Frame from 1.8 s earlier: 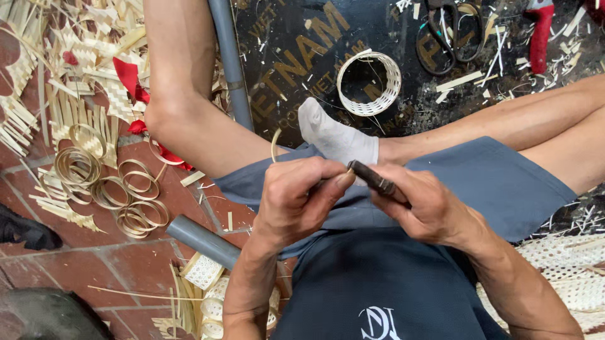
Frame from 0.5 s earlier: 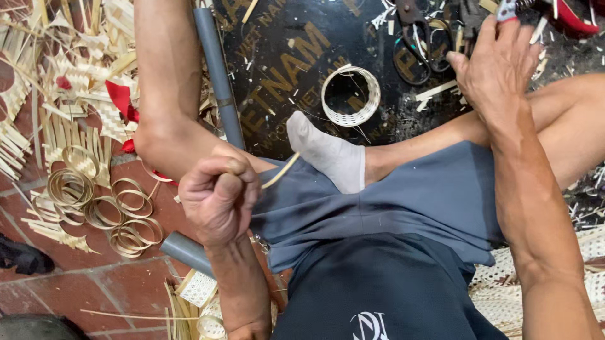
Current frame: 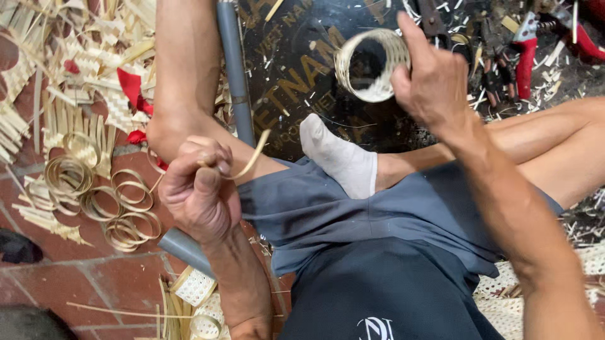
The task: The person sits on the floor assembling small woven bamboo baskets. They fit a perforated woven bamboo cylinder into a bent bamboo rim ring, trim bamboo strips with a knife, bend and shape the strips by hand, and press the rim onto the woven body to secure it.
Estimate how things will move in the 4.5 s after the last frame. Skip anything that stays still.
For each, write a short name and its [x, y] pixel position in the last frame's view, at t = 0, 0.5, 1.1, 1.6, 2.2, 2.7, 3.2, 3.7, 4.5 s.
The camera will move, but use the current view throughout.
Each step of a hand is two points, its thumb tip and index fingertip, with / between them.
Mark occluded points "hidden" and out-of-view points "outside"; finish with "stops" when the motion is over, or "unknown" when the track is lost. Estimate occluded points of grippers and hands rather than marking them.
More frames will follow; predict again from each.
thin bamboo strip: [246, 168] [254, 165] [389, 145] [359, 84] [362, 84] [359, 82] [354, 97] [367, 99] [368, 99]
perforated woven bamboo cylinder: [372, 65] [358, 109] [358, 109] [360, 108] [360, 109] [358, 107] [354, 120] [366, 122] [366, 123]
left hand: [209, 181]/[214, 161] [157, 174]/[165, 158] [325, 158]/[330, 145] [335, 148]/[349, 136] [346, 135]/[340, 131] [341, 128]/[344, 126] [343, 154]/[350, 149] [354, 153]/[352, 146] [345, 158]/[346, 150]
right hand: [396, 61]/[395, 26] [398, 113]/[397, 100] [468, 160]/[448, 144] [371, 158]/[369, 148] [372, 159]/[371, 150] [379, 156]/[370, 143] [402, 159]/[386, 146] [381, 172]/[380, 163] [385, 171]/[381, 158]

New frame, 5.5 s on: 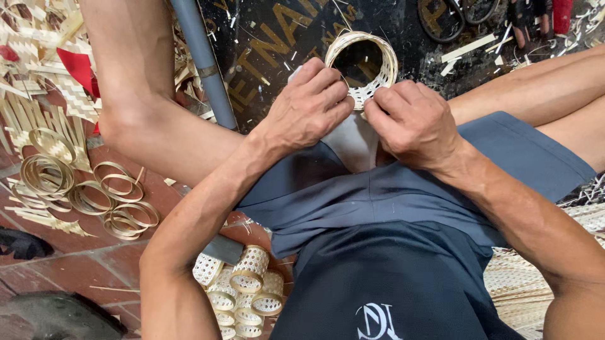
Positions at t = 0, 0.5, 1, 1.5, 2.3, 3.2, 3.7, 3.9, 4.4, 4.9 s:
perforated woven bamboo cylinder: [361, 69] [361, 68] [362, 66] [359, 66] [346, 97] [342, 111] [347, 110] [339, 121] [330, 124] [333, 128]
left hand: [343, 114]/[348, 100] [345, 111]/[347, 99] [344, 113]/[347, 99] [343, 117]/[350, 103] [325, 157]/[336, 142] [338, 159]/[346, 139] [349, 157]/[355, 139] [331, 158]/[341, 144] [331, 171]/[340, 154] [324, 174]/[330, 160]
right hand: [375, 120]/[369, 103] [371, 119]/[368, 105] [373, 109]/[370, 99] [376, 97]/[372, 96] [388, 146]/[363, 127] [365, 141]/[364, 132] [386, 89]/[387, 71] [325, 97]/[335, 77] [324, 116]/[331, 97] [365, 161]/[358, 154]

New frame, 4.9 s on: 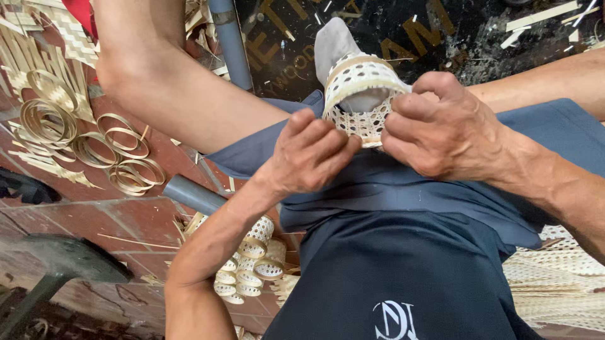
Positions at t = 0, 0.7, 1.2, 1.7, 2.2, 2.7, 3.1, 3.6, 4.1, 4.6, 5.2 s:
perforated woven bamboo cylinder: [367, 100] [374, 107] [378, 111] [379, 109] [374, 97] [433, 1] outside [407, 2] [404, 11] [407, 14] [405, 31]
left hand: [349, 152]/[359, 137] [357, 168]/[362, 154] [360, 173]/[363, 160] [362, 172]/[365, 162] [342, 146]/[349, 140] [416, 8]/outside outside outside outside outside outside
right hand: [399, 142]/[393, 134] [408, 151]/[403, 142] [406, 157]/[401, 150] [399, 160]/[382, 147] [412, 137]/[400, 130] outside outside outside outside outside [445, 10]/[450, 1]

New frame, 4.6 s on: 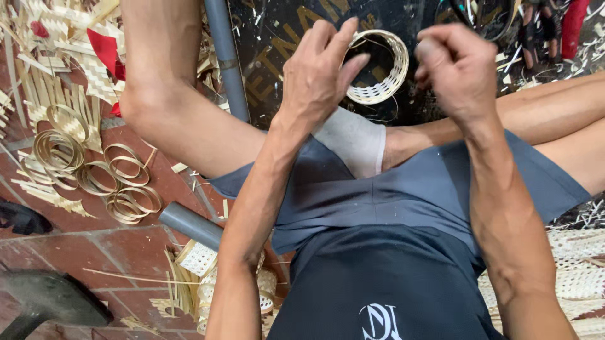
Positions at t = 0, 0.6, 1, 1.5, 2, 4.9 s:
perforated woven bamboo cylinder: [374, 68] [375, 80] [376, 66] [376, 64] [375, 69] [378, 52]
left hand: [366, 53]/[355, 23] [382, 45]/[360, 43] [351, 62]/[349, 56] [355, 76]/[345, 60] [353, 80]/[345, 59] [343, 53]/[342, 40]
right hand: [413, 49]/[412, 40] [404, 65]/[407, 59] [401, 70]/[412, 59] [394, 76]/[410, 56] [395, 82]/[407, 65] unknown

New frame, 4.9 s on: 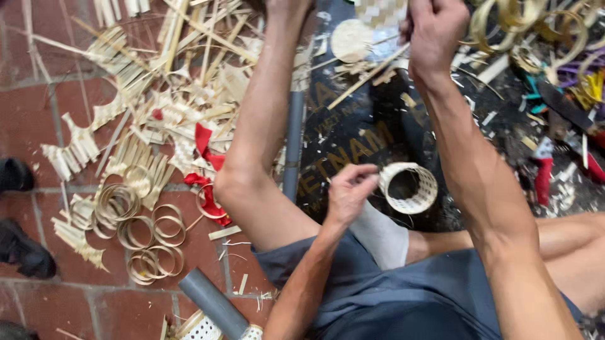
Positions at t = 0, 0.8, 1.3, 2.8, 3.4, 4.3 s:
round woven bamboo disc: hidden [399, 197] [400, 192] [402, 186] [402, 181] [402, 187]
left hand: [377, 178]/[376, 168] [378, 200]/[375, 196] [382, 201]/[379, 189] [383, 195]/[380, 185] [390, 191]/[375, 169] [386, 189]/[381, 168]

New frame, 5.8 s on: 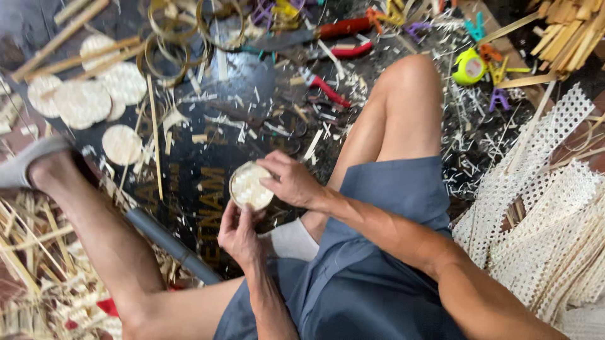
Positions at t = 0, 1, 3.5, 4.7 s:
perforated woven bamboo cylinder: [251, 186] [237, 201] [250, 185] [250, 185]
round woven bamboo disc: [251, 186] [237, 201] [246, 188] [246, 188]
smartphone with blue screen: hidden outside outside [416, 143]
left hand: [245, 208]/[238, 199] [225, 224]/[217, 216] [221, 239]/[211, 230] [222, 232]/[215, 221]
right hand: [263, 183]/[260, 165] [247, 191]/[244, 179] outside [454, 195]/[452, 173]

